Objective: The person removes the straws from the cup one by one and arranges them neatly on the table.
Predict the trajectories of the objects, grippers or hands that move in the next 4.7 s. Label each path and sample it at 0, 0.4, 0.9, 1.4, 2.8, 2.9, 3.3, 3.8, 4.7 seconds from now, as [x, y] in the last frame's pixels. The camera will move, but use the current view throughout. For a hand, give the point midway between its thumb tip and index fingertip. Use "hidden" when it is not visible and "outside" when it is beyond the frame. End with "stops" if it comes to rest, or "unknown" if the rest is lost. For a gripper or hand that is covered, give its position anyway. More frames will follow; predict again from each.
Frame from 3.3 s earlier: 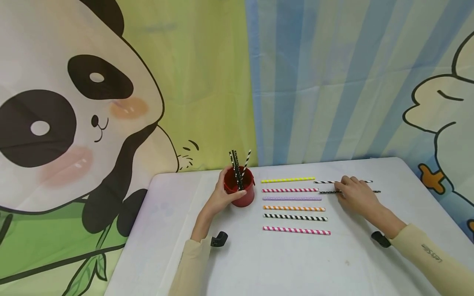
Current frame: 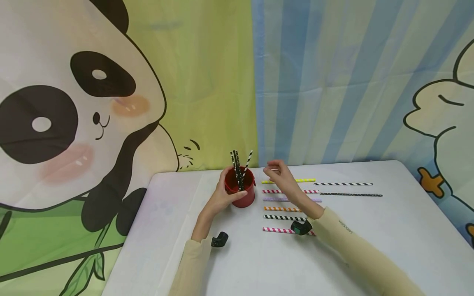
thin black and white striped straw: [246, 168] [246, 168] [246, 169] [246, 168] [254, 163] [256, 163] [268, 159] [279, 174] [321, 189]
right hand: [265, 166] [250, 166] [244, 167] [245, 165] [255, 159] [257, 159] [270, 156] [277, 172] [311, 190]

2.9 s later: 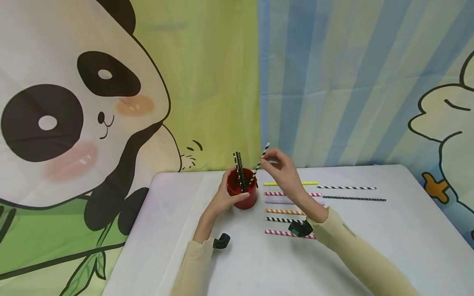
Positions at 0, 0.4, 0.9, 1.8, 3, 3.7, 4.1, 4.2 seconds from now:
thin black and white striped straw: [259, 164] [271, 161] [282, 176] [324, 192] [357, 209] stops
right hand: [260, 160] [273, 158] [279, 174] [314, 193] [344, 210] stops

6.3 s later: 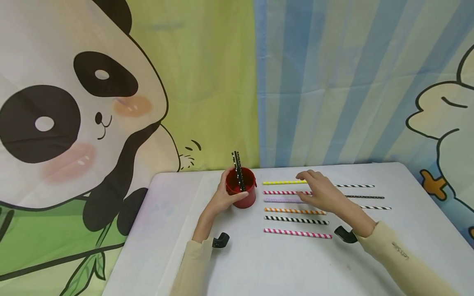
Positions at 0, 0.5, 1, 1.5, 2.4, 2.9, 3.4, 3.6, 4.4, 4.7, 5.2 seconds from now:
black straw with small white pattern: [241, 171] [241, 171] [241, 171] [241, 171] [241, 171] [242, 169] [245, 165] [248, 163] [265, 163] [276, 173] [300, 194]
right hand: [296, 187] [275, 180] [255, 170] [239, 166] [239, 166] [240, 163] [244, 159] [248, 157] [264, 158] [271, 174] [287, 196]

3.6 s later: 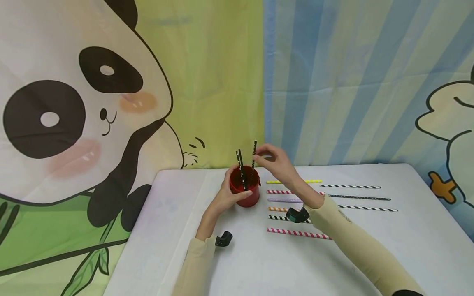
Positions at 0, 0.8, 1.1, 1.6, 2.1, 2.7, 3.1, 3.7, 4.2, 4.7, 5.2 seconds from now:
black straw with small white pattern: [253, 163] [272, 163] [284, 174] [309, 195] [340, 205] [365, 216] [372, 221] stops
right hand: [252, 156] [270, 157] [276, 174] [292, 197] [319, 206] [344, 216] [350, 221] [350, 222] [351, 222] [347, 217] [327, 205]

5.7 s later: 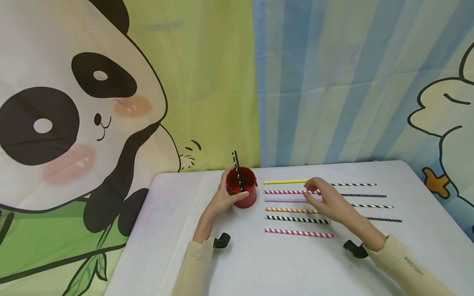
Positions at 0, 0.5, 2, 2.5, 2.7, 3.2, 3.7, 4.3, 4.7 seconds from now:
plain black straw: [239, 170] [239, 170] [239, 169] [241, 167] [242, 166] [246, 162] [249, 157] [257, 150] [267, 161]
right hand: [303, 192] [277, 181] [236, 166] [239, 163] [239, 162] [244, 157] [248, 152] [257, 147] [263, 157]

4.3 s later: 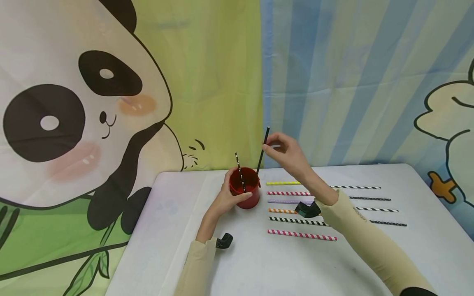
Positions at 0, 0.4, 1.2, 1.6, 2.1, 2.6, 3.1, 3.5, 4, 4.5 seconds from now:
plain black straw: [262, 150] [272, 162] [286, 187] [294, 194] [307, 205] [324, 204] [341, 206] [360, 213] [373, 227] [375, 232]
right hand: [262, 147] [268, 157] [275, 189] [282, 195] [291, 205] [309, 206] [327, 208] [340, 214] [352, 227] [356, 234]

